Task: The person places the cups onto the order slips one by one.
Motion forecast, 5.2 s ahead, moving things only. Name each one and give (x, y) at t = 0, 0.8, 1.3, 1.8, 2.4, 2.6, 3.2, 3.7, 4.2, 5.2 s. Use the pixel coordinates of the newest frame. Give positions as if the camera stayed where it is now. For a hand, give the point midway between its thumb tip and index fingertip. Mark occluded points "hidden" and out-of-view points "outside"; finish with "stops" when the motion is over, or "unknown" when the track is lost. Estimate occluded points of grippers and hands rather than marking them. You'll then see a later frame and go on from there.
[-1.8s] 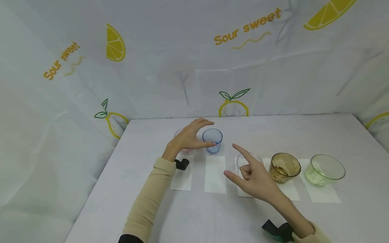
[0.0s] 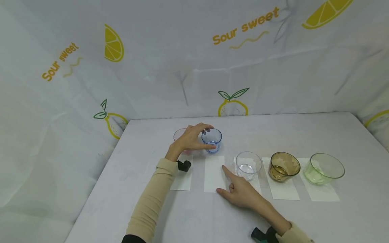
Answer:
blue translucent cup: (212, 140) (212, 138) (213, 150) (211, 157) (210, 157) (211, 159) (212, 163) stops
left hand: (218, 138) (219, 138) (220, 151) (217, 159) (217, 159) (217, 161) (218, 164) stops

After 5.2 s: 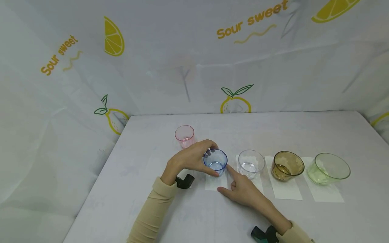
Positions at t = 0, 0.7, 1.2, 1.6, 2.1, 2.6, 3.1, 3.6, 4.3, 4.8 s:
pink translucent cup: (185, 136) (185, 136) (185, 136) (185, 136) (185, 136) (185, 136) (185, 136) (185, 137) (186, 137) (181, 144)
left hand: (222, 164) (218, 155) (202, 139) (193, 132) (190, 131) (191, 133) (192, 135) (192, 135) (194, 137) (189, 143)
right hand: (227, 178) (232, 180) (224, 168) (201, 163) (186, 166) (184, 172) (187, 172) (190, 173) stops

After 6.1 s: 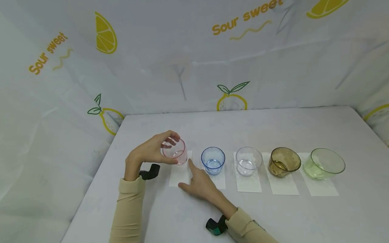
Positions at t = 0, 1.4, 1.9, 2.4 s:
left hand: (183, 152) (184, 160) (185, 159) unknown

